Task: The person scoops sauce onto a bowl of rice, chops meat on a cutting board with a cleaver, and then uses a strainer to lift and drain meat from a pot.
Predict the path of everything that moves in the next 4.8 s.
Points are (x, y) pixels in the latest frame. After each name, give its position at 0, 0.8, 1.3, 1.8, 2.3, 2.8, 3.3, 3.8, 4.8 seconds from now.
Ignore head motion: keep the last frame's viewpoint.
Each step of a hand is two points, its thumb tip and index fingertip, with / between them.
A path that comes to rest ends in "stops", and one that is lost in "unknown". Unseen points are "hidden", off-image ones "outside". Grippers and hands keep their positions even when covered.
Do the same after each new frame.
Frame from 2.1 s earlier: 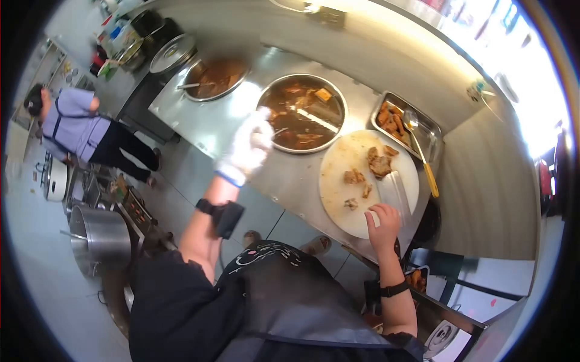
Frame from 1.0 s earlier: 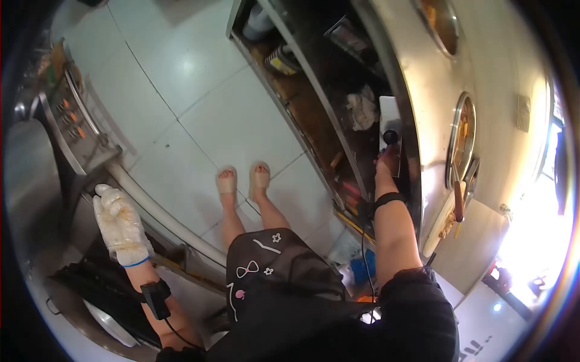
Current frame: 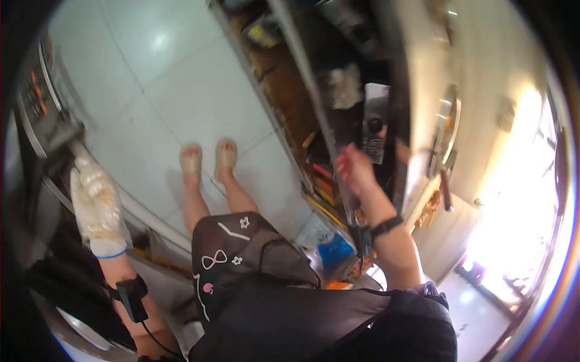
wire strainer with wooden handle: (443, 174) (437, 210) (449, 227) (432, 215) (431, 211) (431, 215) (435, 217) (429, 224) (434, 198)
bunch of small chopped meat pieces: (410, 212) (410, 212) (410, 212) (410, 212) (408, 220) (440, 188) (438, 196) hidden hidden
large chunk of braised meat: (430, 210) (430, 210) (430, 210) (430, 210) (430, 210) (430, 210) (430, 210) (440, 212) (450, 180)
right hand: (356, 147)/(347, 153) (425, 246)/(423, 247) (431, 260)/(428, 262) (406, 264)/(404, 258) (398, 269)/(396, 263) (403, 268)/(399, 263) (410, 269)/(405, 264) (409, 268)/(404, 264) (413, 246)/(406, 245)

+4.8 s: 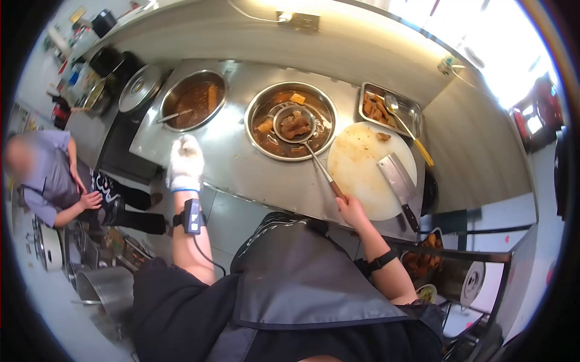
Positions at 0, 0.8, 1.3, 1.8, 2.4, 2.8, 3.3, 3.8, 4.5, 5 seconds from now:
wire strainer with wooden handle: (308, 148) (313, 151) (307, 149) (299, 149) (296, 152) (296, 153) (294, 151) (293, 152) (294, 151) (303, 148)
large chunk of braised meat: (295, 125) (299, 127) (294, 128) (291, 125) (283, 129) (284, 130) (284, 126) (282, 125) (282, 131) (287, 128)
left hand: (176, 142)/(181, 139) (153, 219)/(158, 218) (155, 172)/(158, 172) (167, 162)/(168, 160) (181, 173)/(183, 172) (180, 176)/(184, 175) (175, 178)/(178, 176) (175, 179)/(177, 178) (179, 174)/(183, 171) (156, 166)/(161, 161)
right hand: (337, 198)/(339, 204) (344, 186)/(344, 193) (337, 189)/(337, 187) (326, 196)/(325, 196) (325, 199)/(324, 202) (318, 200)/(318, 195) (316, 200)/(314, 196) (314, 199)/(313, 196) (326, 198)/(331, 193) (336, 184)/(338, 187)

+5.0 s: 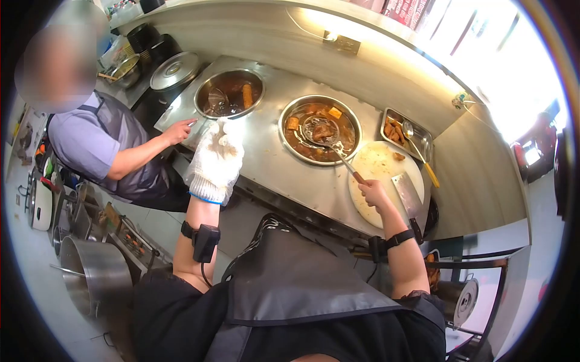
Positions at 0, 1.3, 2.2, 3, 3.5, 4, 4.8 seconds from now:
wire strainer with wooden handle: (334, 149) (345, 153) (346, 154) (349, 156) (345, 156) (342, 157) (337, 161)
large chunk of braised meat: (322, 131) (333, 134) (333, 136) (336, 136) (334, 135) (334, 135) (326, 131)
left hand: (214, 126)/(223, 121) (225, 112)/(238, 107) (229, 115)/(238, 113) (235, 113)/(245, 108) (240, 113)/(251, 107) (261, 129)/(271, 128) (238, 117)/(247, 112)
right hand: (359, 185)/(360, 189) (372, 187)/(372, 193) (372, 185)/(371, 189) (374, 188)/(373, 193) (369, 195)/(368, 198) (358, 196)/(359, 197) (349, 199)/(351, 197)

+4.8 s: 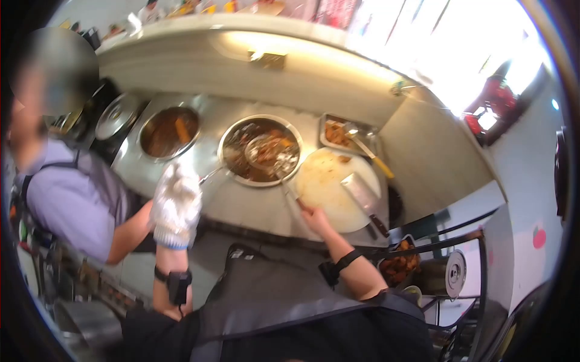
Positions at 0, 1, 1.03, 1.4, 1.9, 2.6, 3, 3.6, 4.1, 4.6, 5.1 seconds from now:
wire strainer with wooden handle: (281, 179) (270, 174) (269, 174) (271, 172) (267, 174) (261, 169) (265, 176) (279, 170) (284, 167) (274, 163) (279, 165)
large chunk of braised meat: (265, 153) (259, 155) (258, 155) (260, 154) (254, 156) (252, 150) (256, 155) (271, 150) (273, 147) (264, 144) (267, 146)
left hand: (170, 167)/(176, 161) (165, 172)/(173, 165) (165, 172)/(173, 165) (166, 172)/(172, 166) (156, 182)/(161, 176) (146, 173)/(152, 168) (166, 169)/(171, 164) (200, 173)/(207, 168) (200, 169)/(216, 165) (193, 147)/(205, 143) (191, 154)/(200, 149)
right hand: (301, 213)/(303, 211) (294, 213)/(291, 212) (294, 214)/(291, 212) (295, 212)/(293, 214) (296, 208)/(295, 210) (286, 209)/(283, 210) (293, 222)/(291, 223) (296, 214)/(295, 208) (308, 207)/(305, 203) (305, 201)/(301, 199) (310, 201)/(306, 199)

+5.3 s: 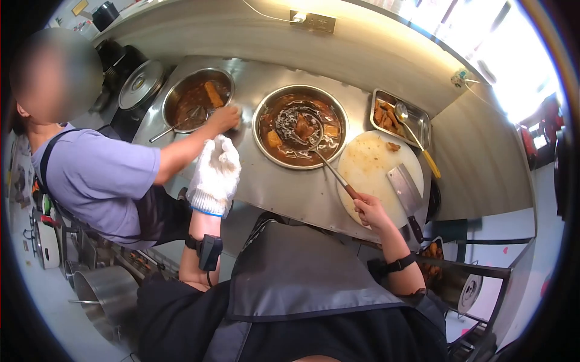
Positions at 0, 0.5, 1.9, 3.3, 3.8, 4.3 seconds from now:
left hand: (208, 143)/(219, 137) (214, 139)/(225, 133) (221, 139)/(229, 134) (227, 136)/(234, 132) (230, 134)/(238, 129) (244, 132)/(254, 128)
right hand: (354, 201)/(349, 199) (356, 204)/(352, 203) (350, 208)/(348, 211) stops

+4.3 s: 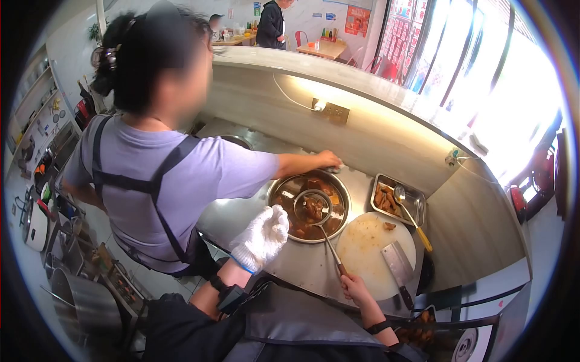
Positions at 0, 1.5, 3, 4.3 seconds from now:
large chunk of braised meat: (314, 207) (312, 208) (323, 212) (328, 213)
left hand: (269, 210)/(277, 208) (278, 202)/(288, 205) (325, 212)/(325, 206) (326, 217)/(327, 216)

